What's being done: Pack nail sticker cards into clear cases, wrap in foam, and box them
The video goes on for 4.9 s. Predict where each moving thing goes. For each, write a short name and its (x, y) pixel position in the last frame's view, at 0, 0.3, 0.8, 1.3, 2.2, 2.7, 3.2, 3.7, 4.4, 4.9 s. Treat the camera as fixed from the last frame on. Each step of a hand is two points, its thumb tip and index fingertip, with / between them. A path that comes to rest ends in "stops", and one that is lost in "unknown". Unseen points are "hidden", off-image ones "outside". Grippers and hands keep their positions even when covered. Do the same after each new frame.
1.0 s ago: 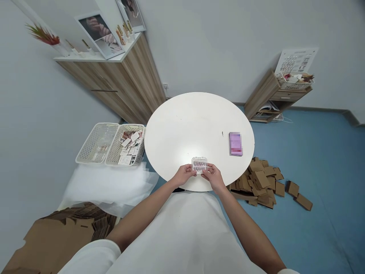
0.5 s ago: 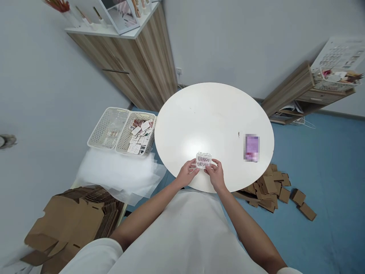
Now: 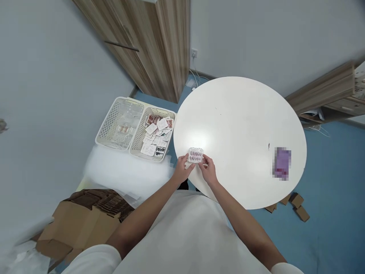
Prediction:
clear plastic case with nail sticker card: (196, 155) (188, 143) (187, 140) stops
left hand: (194, 163)/(189, 153) (189, 154)/(182, 141) (186, 154)/(182, 138) (186, 154)/(179, 137) (159, 198)/(149, 186) (136, 203)/(131, 191) (132, 171)/(130, 167) (130, 167)/(134, 167) stops
right hand: (200, 163)/(203, 155) (191, 151)/(194, 143) (190, 149)/(194, 140) (190, 151)/(196, 140) (182, 189)/(179, 183) (159, 193)/(156, 183) (139, 173)/(136, 163) (137, 177)/(128, 173) (140, 171)/(134, 168) (138, 173)/(132, 170)

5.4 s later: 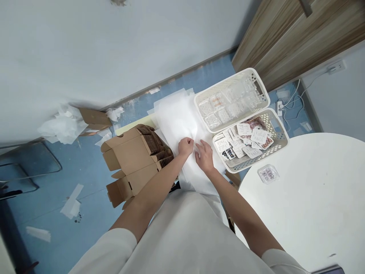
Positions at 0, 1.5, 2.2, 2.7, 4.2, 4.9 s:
clear plastic case with nail sticker card: (268, 174) (268, 174) (268, 174) (268, 174) (279, 209) (277, 231)
white foam wrap sheet: (185, 135) (233, 179) (249, 182) (247, 176) (245, 170) (245, 170)
left hand: (192, 141)/(194, 142) (238, 205)/(236, 187) (263, 212)/(264, 203) (262, 220)/(271, 214) (262, 204)/(271, 200) (262, 227)/(271, 226)
right hand: (198, 153)/(196, 144) (284, 242)/(284, 225) (287, 243)/(299, 237) (273, 233)/(283, 227) (263, 218)/(274, 210) (260, 239)/(269, 229)

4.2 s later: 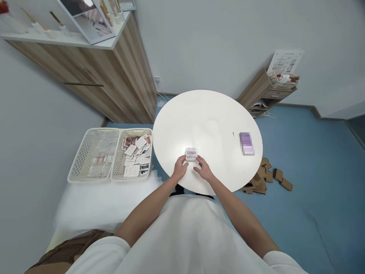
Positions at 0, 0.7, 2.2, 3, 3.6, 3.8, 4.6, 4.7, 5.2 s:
clear plastic case with nail sticker card: (192, 155) (209, 162) (209, 167) (209, 167) (209, 167) (208, 173) hidden hidden hidden
white foam wrap sheet: (194, 152) (194, 152) (201, 156) (200, 153) (200, 155) stops
left hand: (187, 164)/(188, 156) (205, 171)/(207, 164) (196, 177)/(200, 175) (195, 170)/(198, 164) (205, 175)/(207, 169) (206, 180)/(207, 172) (207, 178)/(208, 171) (205, 176)/(206, 170) (202, 169)/(202, 168)
right hand: (195, 168)/(195, 157) (215, 176)/(212, 166) (222, 180)/(219, 179) (219, 170)/(216, 165) (212, 176)/(211, 171) (211, 180)/(210, 174) (214, 176)/(212, 175) (214, 174)/(211, 172) (213, 168)/(211, 167)

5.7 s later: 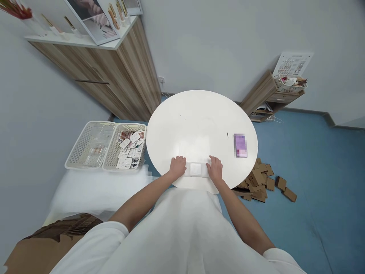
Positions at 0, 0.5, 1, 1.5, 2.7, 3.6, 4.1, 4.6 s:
white foam wrap sheet: (196, 163) (195, 163) (194, 168) (191, 164) (192, 165) (188, 165) (192, 163) (191, 164)
left hand: (186, 168)/(185, 163) (190, 177)/(194, 167) (190, 179)/(191, 174) (180, 165)/(178, 168) (190, 178)/(196, 167) (184, 173)/(176, 166) (186, 168)/(186, 168) (193, 181)/(196, 176)
right hand: (209, 164)/(209, 158) (199, 178)/(198, 170) (199, 179)/(199, 177) (202, 165)/(202, 164) (204, 168)/(205, 167) (196, 171)/(196, 163) (194, 172)/(195, 164) (194, 170)/(194, 167)

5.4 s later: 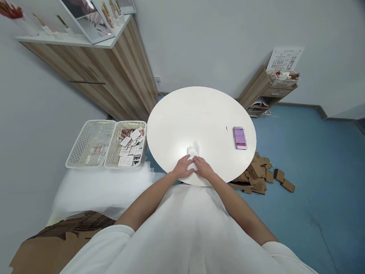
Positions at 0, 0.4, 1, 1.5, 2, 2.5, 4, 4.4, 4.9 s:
white foam wrap sheet: (192, 158) (195, 169) (194, 160) (194, 161) (178, 150) (159, 137) stops
left hand: (193, 171)/(195, 161) (193, 176)/(196, 170) (191, 165)/(188, 160) (190, 169)/(185, 162) (176, 160)/(172, 153) (158, 150)/(155, 140) (151, 197)/(148, 192) (99, 244)/(95, 240) (99, 264)/(89, 263)
right hand: (195, 173)/(192, 159) (200, 177)/(195, 170) (198, 158)/(199, 152) (200, 171)/(200, 163) (182, 161)/(182, 154) (161, 148)/(164, 139) (163, 181)/(160, 178) (118, 226)/(105, 222) (98, 232)/(95, 231)

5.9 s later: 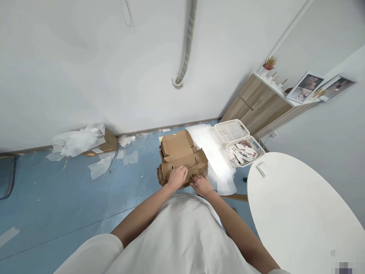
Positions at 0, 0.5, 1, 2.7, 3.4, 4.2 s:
flat brown cardboard box blank: (182, 156) (192, 156) (229, 163) (298, 222) (291, 222) (289, 218)
left hand: (187, 171)/(187, 173) (197, 180)/(199, 180) (217, 176)/(215, 164) (271, 204)/(273, 195) (267, 217)/(275, 221) (269, 219)/(286, 214)
right hand: (191, 184)/(191, 180) (212, 166)/(212, 160) (250, 184)/(247, 177) (299, 259)/(304, 262) (313, 238)/(307, 236) (308, 240)/(307, 238)

